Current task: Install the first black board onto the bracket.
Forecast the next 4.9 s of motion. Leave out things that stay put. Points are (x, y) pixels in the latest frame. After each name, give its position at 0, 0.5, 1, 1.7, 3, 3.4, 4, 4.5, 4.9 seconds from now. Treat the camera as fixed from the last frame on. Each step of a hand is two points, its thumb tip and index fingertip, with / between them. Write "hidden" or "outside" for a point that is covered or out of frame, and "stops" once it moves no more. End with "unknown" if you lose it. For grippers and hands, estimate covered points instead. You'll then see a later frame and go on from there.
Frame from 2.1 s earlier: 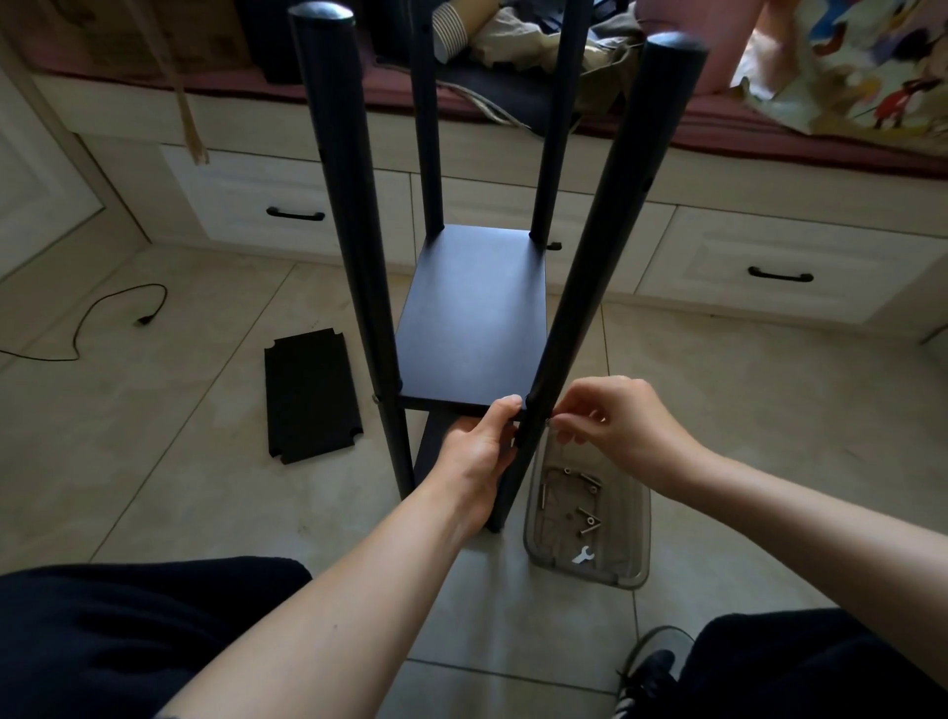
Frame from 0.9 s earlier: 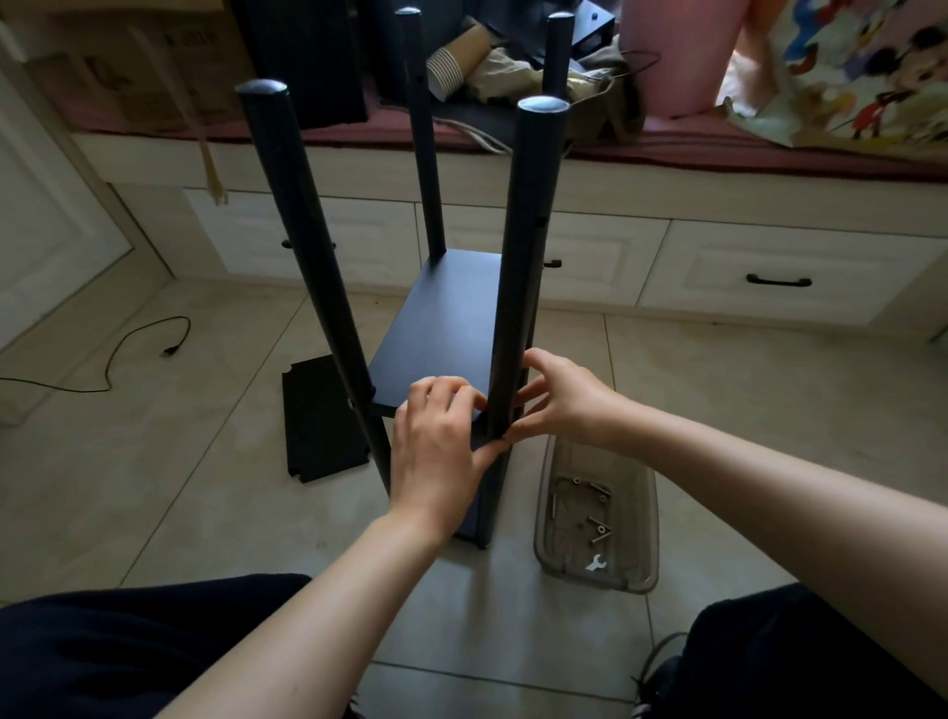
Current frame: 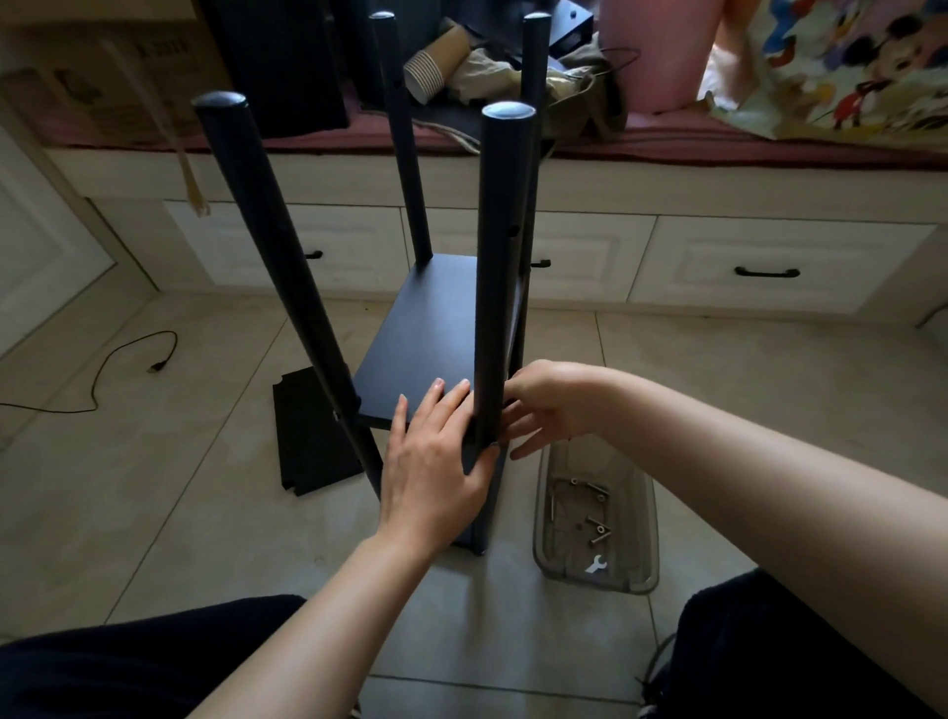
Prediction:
black four-post shelf rack: (437, 334) (438, 336) (448, 337) (467, 339) (466, 336) (463, 337) (421, 327) (357, 318) (322, 311)
left hand: (496, 440)/(479, 383) (490, 447)/(476, 398) (494, 444)/(475, 408) (493, 442)/(477, 414) (498, 443)/(478, 410) (498, 444)/(486, 413) (473, 411)/(454, 378) (401, 391)/(382, 371) (362, 381)/(339, 356)
right hand: (489, 393)/(484, 418) (489, 395)/(488, 413) (611, 485)/(608, 492) (553, 561)/(556, 551) (566, 493)/(566, 491) (513, 421)/(514, 422) (471, 413)/(475, 417) (432, 399)/(434, 405) (425, 394)/(424, 401)

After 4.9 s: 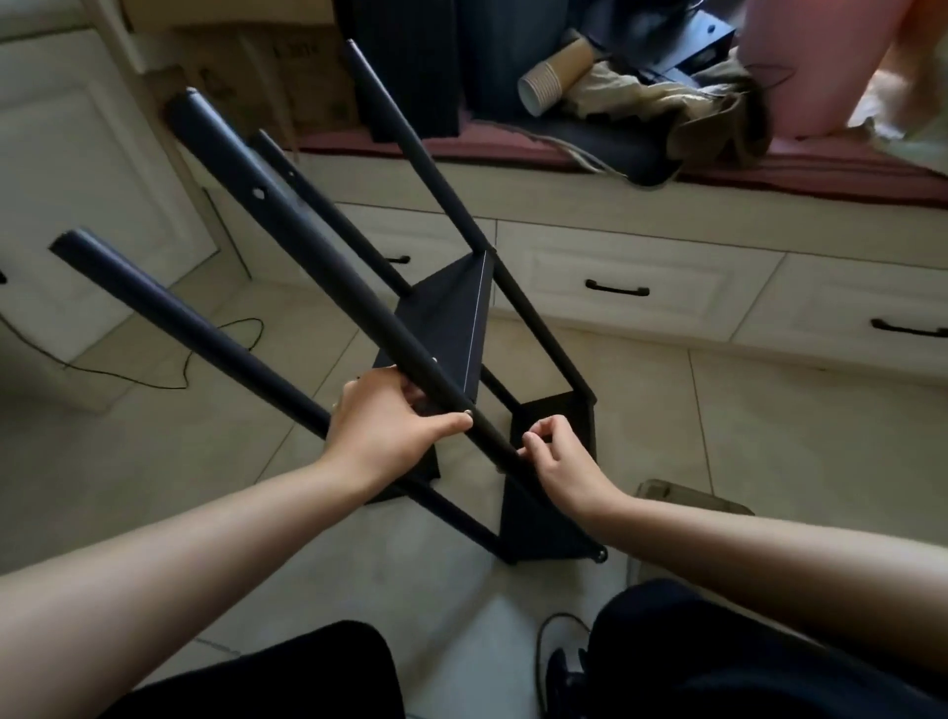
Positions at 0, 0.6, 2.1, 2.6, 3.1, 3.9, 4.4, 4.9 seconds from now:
black four-post shelf rack: (441, 334) (378, 394) (356, 453) stops
left hand: (474, 414)/(453, 384) (376, 473)/(350, 429) (358, 554)/(347, 537) (359, 550)/(345, 532) (365, 549)/(354, 541) (368, 542)/(350, 530) (371, 563)/(356, 486) (372, 554)/(367, 494)
right hand: (526, 430)/(523, 436) (472, 438)/(474, 438) (422, 490)/(422, 489) (351, 491)/(363, 516) (355, 506)/(366, 522) (358, 483)/(368, 494) (356, 497)/(365, 505) (407, 513)/(388, 522)

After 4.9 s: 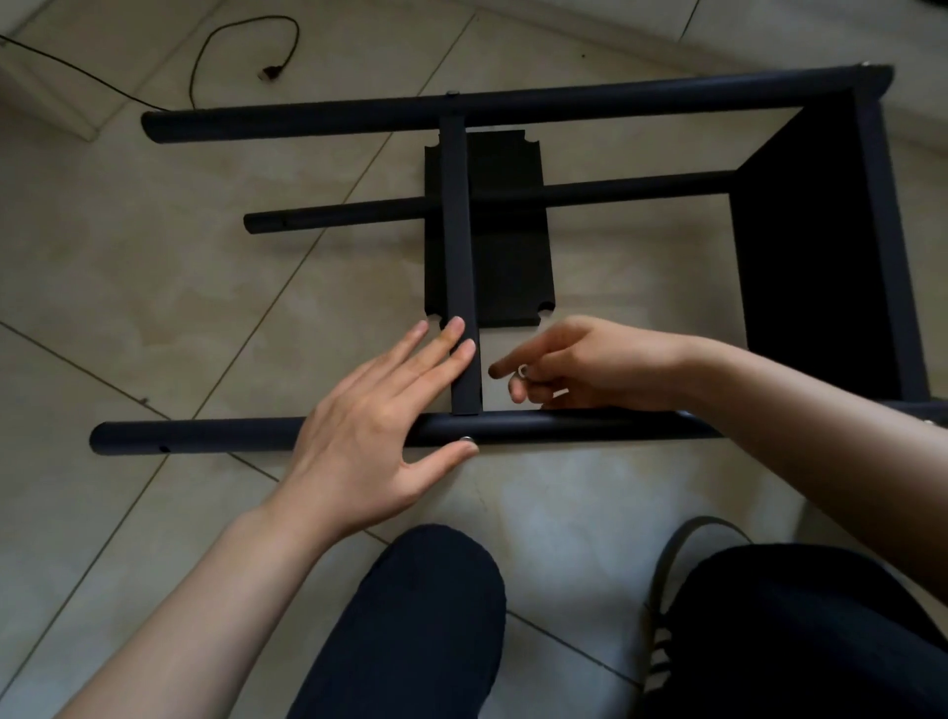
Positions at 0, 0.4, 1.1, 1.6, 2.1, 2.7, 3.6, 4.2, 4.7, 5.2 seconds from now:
left hand: (475, 440)/(469, 336) (477, 441)/(470, 342) (476, 443)/(472, 343) (478, 441)/(477, 347) (476, 442)/(478, 349) (476, 441)/(479, 346) (475, 440)/(481, 351) stops
right hand: (524, 374)/(490, 379) (520, 391)/(507, 391) (472, 402)/(468, 409) (471, 407)/(473, 415) (477, 401)/(472, 405) (479, 401)/(476, 408) stops

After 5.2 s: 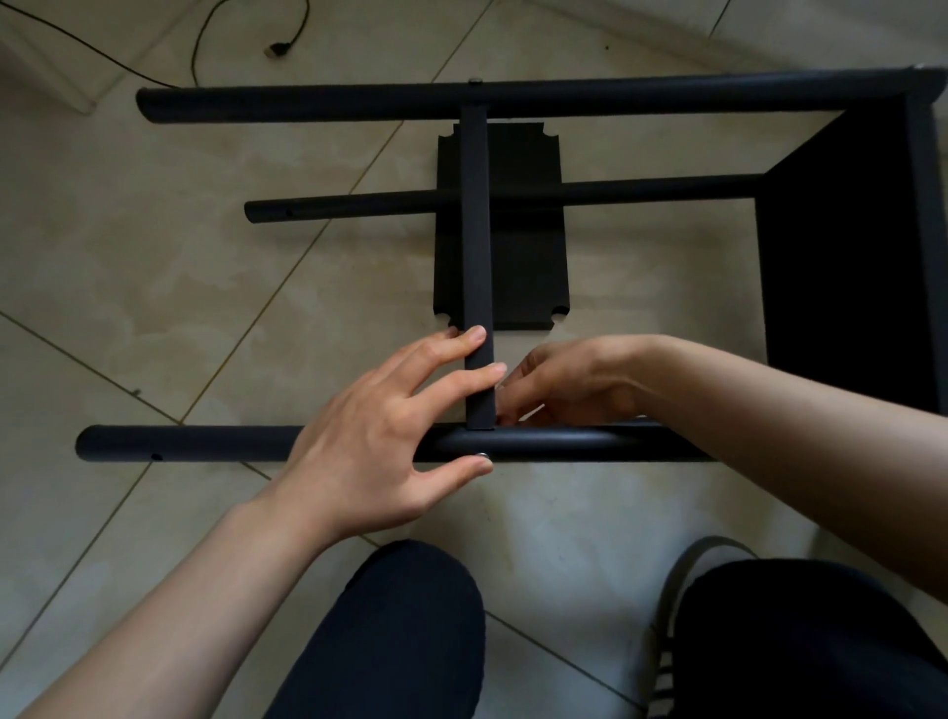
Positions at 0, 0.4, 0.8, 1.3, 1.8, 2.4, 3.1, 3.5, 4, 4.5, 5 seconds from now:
left hand: (487, 459)/(498, 363) (487, 459)/(496, 363) (488, 457)/(496, 361) (489, 458)/(497, 362) (489, 458)/(497, 362) (489, 458)/(498, 361) (488, 459)/(497, 361) (486, 460)/(496, 360) (495, 462)/(506, 356) (409, 474)/(411, 464) (348, 406)/(359, 395)
right hand: (483, 413)/(486, 425) (482, 415)/(487, 428) (479, 414)/(480, 423) (483, 416)/(486, 427) (488, 414)/(489, 424) (483, 414)/(482, 427) (486, 412)/(490, 426) (483, 410)/(487, 420) (514, 392)/(513, 413) (566, 434)/(542, 396) (570, 422)/(533, 389)

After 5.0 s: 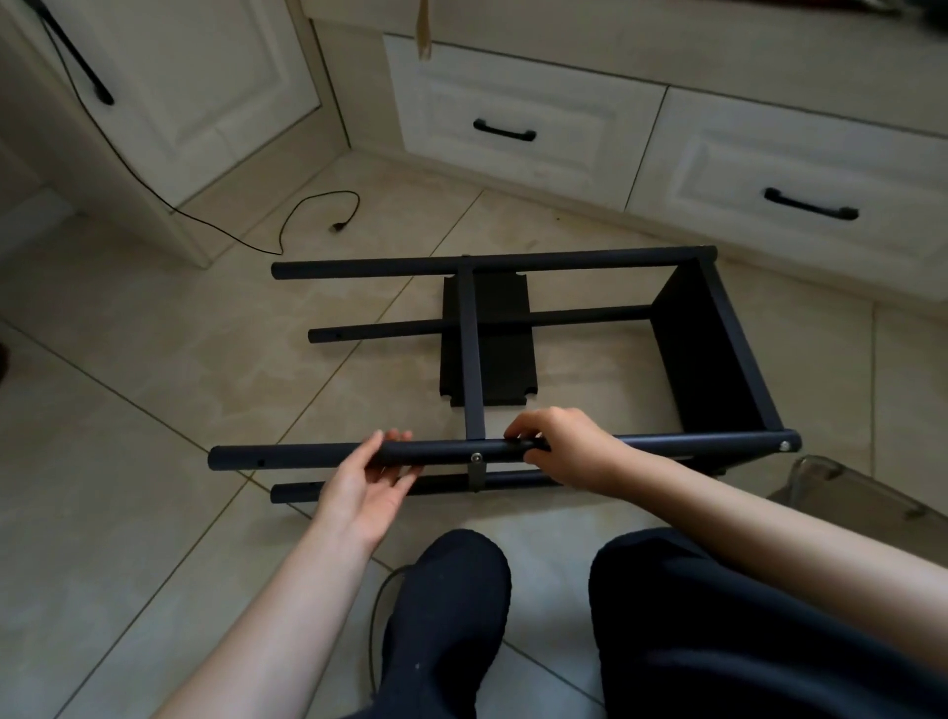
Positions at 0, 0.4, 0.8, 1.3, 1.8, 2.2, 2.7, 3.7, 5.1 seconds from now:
black four-post shelf rack: (471, 356) (475, 347) (473, 318) (505, 253) (595, 268) (595, 298) (605, 302) (725, 302) (769, 308)
left hand: (387, 438)/(392, 434) (393, 405)/(395, 398) (381, 304)/(380, 302) (480, 126)/(455, 123) (700, 168)/(666, 142) (692, 326)/(663, 328) (726, 139)/(706, 170) outside (762, 253)/(770, 208)
right hand: (526, 448)/(503, 429) (533, 426)/(515, 408) (553, 364)/(535, 344) (603, 332)/(577, 300) (674, 397)/(669, 372) (896, 218)/(930, 205) outside outside outside

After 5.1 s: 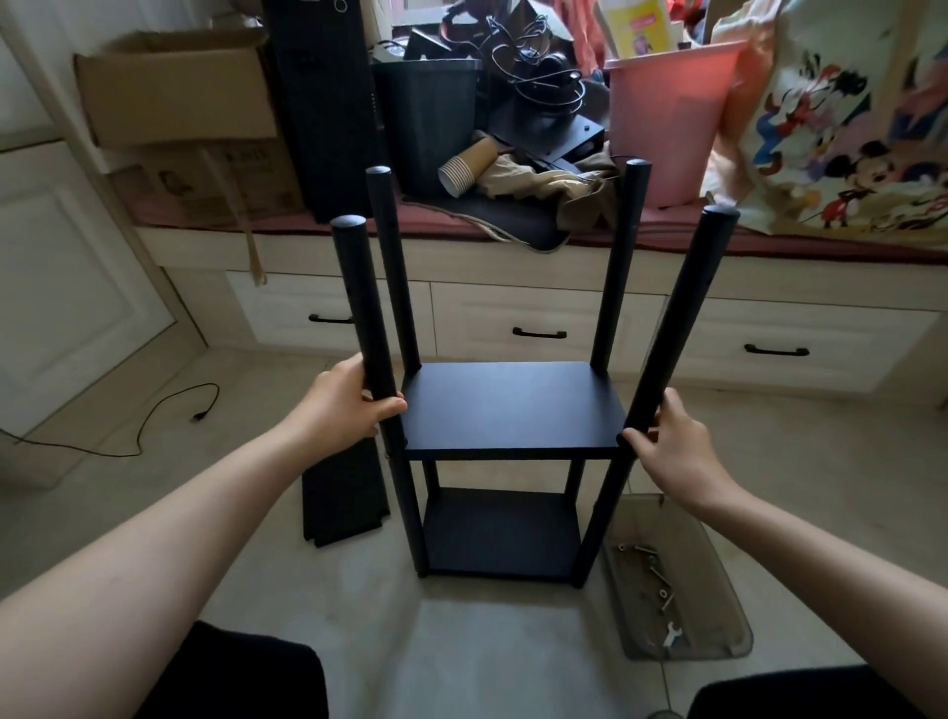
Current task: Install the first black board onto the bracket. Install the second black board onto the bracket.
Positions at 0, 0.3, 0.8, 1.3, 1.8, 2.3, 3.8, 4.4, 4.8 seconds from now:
black board with notched corners: (344, 489) (344, 489) (344, 489) (344, 489) (333, 477) (334, 488) (324, 476) (417, 485) (432, 387)
left hand: (404, 400)/(396, 381) (375, 420)/(379, 405) (245, 480)/(253, 485) (281, 535)/(284, 529) (316, 536)/(305, 526) (307, 527)/(301, 539) (152, 454)/(186, 478) (185, 483)/(247, 468) (160, 372)/(231, 380)
right hand: (624, 432)/(637, 409) (625, 444)/(624, 474) (407, 535)/(408, 560) (353, 515)/(357, 524) (358, 535)/(383, 517) (359, 527)/(387, 523) (415, 482)/(421, 484) (601, 463)/(563, 452) (681, 358)/(642, 366)

